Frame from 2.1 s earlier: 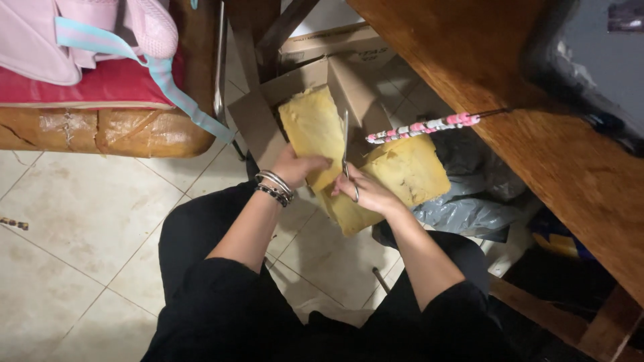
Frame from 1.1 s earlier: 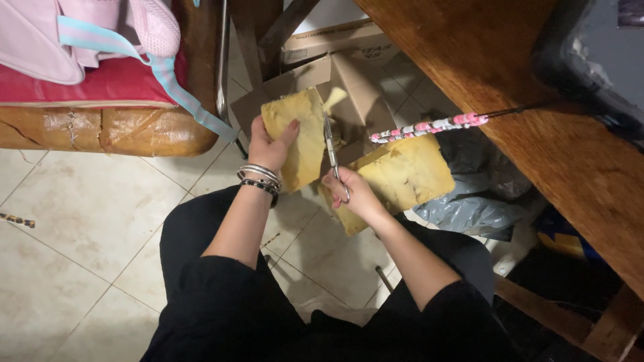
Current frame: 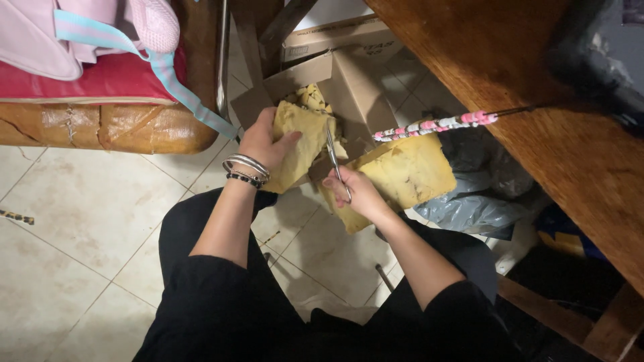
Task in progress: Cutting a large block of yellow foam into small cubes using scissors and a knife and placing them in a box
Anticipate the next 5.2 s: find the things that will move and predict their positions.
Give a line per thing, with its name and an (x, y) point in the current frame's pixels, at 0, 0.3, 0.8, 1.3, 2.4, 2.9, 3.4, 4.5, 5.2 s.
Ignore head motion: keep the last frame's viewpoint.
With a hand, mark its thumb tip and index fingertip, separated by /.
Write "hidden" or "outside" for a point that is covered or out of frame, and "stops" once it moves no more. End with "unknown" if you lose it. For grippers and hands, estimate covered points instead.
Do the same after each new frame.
metal scissors: (334, 159) (339, 161) (331, 162) (338, 155) (334, 161) (330, 160) (334, 161) (328, 160) (326, 169)
small yellow foam slab: (300, 143) (299, 136) (305, 145) (298, 130) (310, 141) (300, 137) (308, 155) (298, 155) (302, 163)
left hand: (299, 134)/(282, 114) (295, 135)/(284, 114) (305, 142)/(295, 125) (293, 139)/(294, 117) (313, 136)/(292, 116) (301, 134)/(281, 116) (308, 145)/(299, 129) (294, 143)/(297, 127) (304, 153)/(288, 117)
right hand: (327, 179)/(328, 186) (331, 181)/(334, 190) (314, 187)/(326, 187) (333, 176)/(332, 181) (324, 186)/(324, 184) (320, 181)/(322, 186) (324, 186)/(330, 187) (321, 192)/(331, 194) (323, 200)/(335, 196)

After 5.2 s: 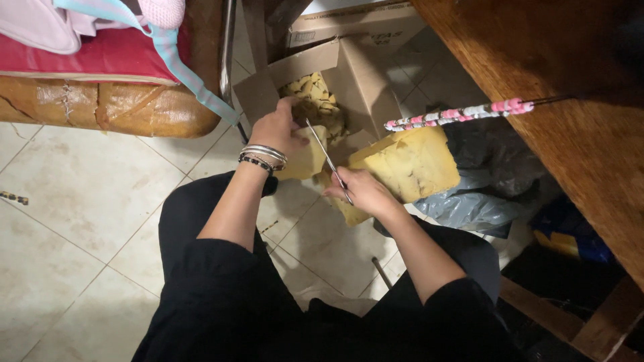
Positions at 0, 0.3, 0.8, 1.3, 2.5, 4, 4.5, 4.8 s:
metal scissors: (329, 160) (336, 155) (336, 157) (342, 155) (339, 155) (337, 164) (344, 155) (340, 154)
small yellow foam slab: (305, 153) (304, 151) (312, 146) (304, 138) (315, 141) (312, 116) (307, 114) (314, 122)
left hand: (307, 142)/(292, 105) (302, 140)/(288, 103) (312, 132)/(302, 106) (299, 119)/(293, 97) (313, 127)/(308, 102) (299, 108)/(292, 80) (292, 106)/(279, 88) (305, 118)/(298, 100)
right hand: (325, 191)/(337, 188) (330, 187)/(340, 187) (326, 189)/(338, 183) (337, 179)/(332, 180) (328, 181)/(334, 183) (330, 185)/(327, 187) (339, 174)/(336, 182) (328, 179)/(332, 181)

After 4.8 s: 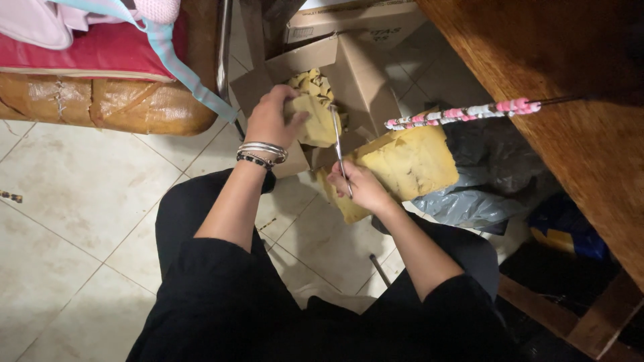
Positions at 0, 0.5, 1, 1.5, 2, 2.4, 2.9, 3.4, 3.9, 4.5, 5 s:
small yellow foam slab: (313, 120) (310, 107) (308, 106) (317, 123) (302, 114) (321, 123) (311, 123) (309, 123) (316, 132) (317, 138) (309, 125)
left hand: (304, 115)/(296, 97) (296, 102)/(289, 82) (305, 118)/(295, 87) (321, 137)/(311, 109) (296, 123)/(288, 99) (319, 132)/(310, 111) (308, 120)/(310, 98) (306, 125)/(298, 103) (313, 128)/(309, 114) (314, 134)/(307, 113) (313, 127)/(300, 106)
right hand: (326, 177)/(331, 179) (337, 172)/(326, 183) (335, 169)/(332, 174) (322, 178)/(333, 180) (328, 174)/(330, 181) (335, 172)/(327, 171) (328, 186)/(331, 180) (327, 177)/(331, 181) (327, 180)/(330, 180) (331, 196)/(331, 182) (324, 178)/(332, 182)

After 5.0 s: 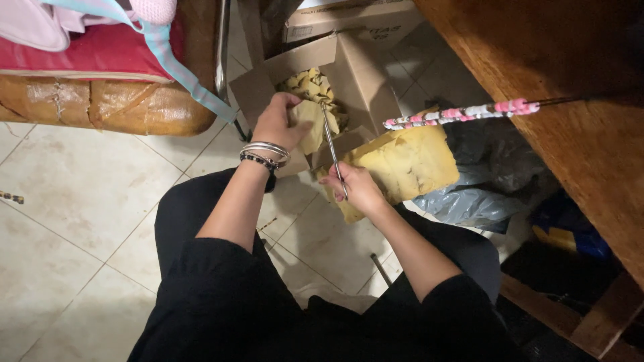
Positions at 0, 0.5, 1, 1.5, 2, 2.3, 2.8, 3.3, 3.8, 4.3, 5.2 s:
small yellow foam slab: (308, 125) (313, 122) (318, 126) (321, 135) (310, 115) (311, 115) (314, 125) (312, 121) (309, 117) (316, 127) (324, 128)
left hand: (312, 126)/(298, 105) (311, 122)/(302, 101) (327, 127)/(319, 102) (326, 134)/(322, 118) (321, 124)/(305, 106) (314, 111)/(307, 100) (323, 124)/(305, 111) (315, 124)/(301, 106) (315, 120)/(301, 102) (321, 132)/(309, 116) (324, 139)/(324, 122)

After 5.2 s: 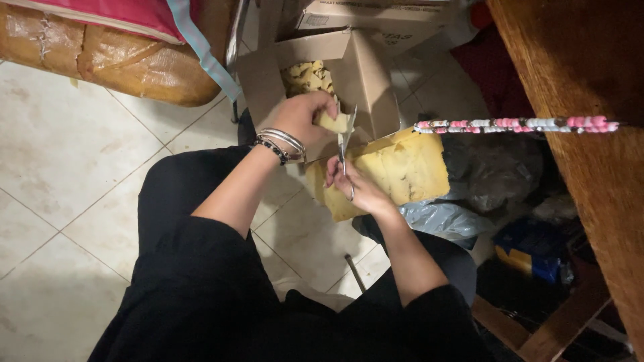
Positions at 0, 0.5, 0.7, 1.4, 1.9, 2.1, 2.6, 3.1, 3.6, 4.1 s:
small yellow foam slab: (334, 122) (318, 105) (327, 119) (318, 102) (329, 119) (333, 113) (325, 103) (329, 113) (327, 104) (340, 126)
left hand: (332, 133)/(335, 116) (314, 115)/(315, 96) (321, 123)/(326, 108) (313, 112)/(314, 94) (326, 120)/(330, 108) (349, 132)/(335, 105) (327, 121)/(318, 88) (325, 126)/(323, 96) (327, 119)/(318, 94) (331, 127)/(321, 108)

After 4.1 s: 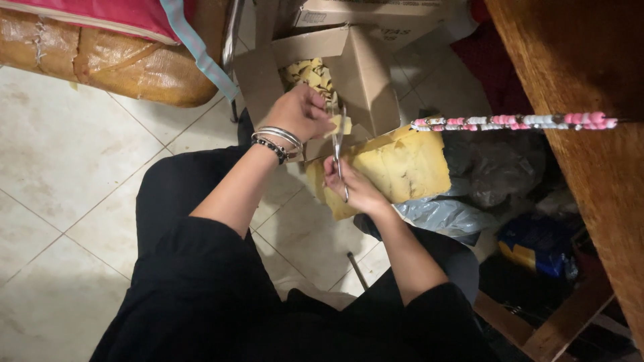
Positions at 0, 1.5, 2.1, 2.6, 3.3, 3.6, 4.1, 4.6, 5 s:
metal scissors: (337, 154) (347, 149) (420, 272) outside hidden hidden hidden hidden hidden
large yellow foam block: (384, 171) (384, 171) (389, 192) (382, 197) (392, 190) (388, 184) (381, 173) (338, 178) (338, 212)
knife with gray handle: hidden hidden outside outside hidden hidden hidden (393, 205) (386, 241)
left hand: (330, 126)/(320, 106) (326, 108)/(326, 72) (329, 173)/(325, 149) (327, 227)/(326, 200) (319, 222)/(314, 212) (329, 230)/(323, 217) (370, 234)/(364, 221) (325, 216)/(323, 218) (329, 230)/(321, 224)
right hand: (326, 180)/(324, 172) (341, 160)/(329, 169) (381, 290)/(388, 265) outside unknown

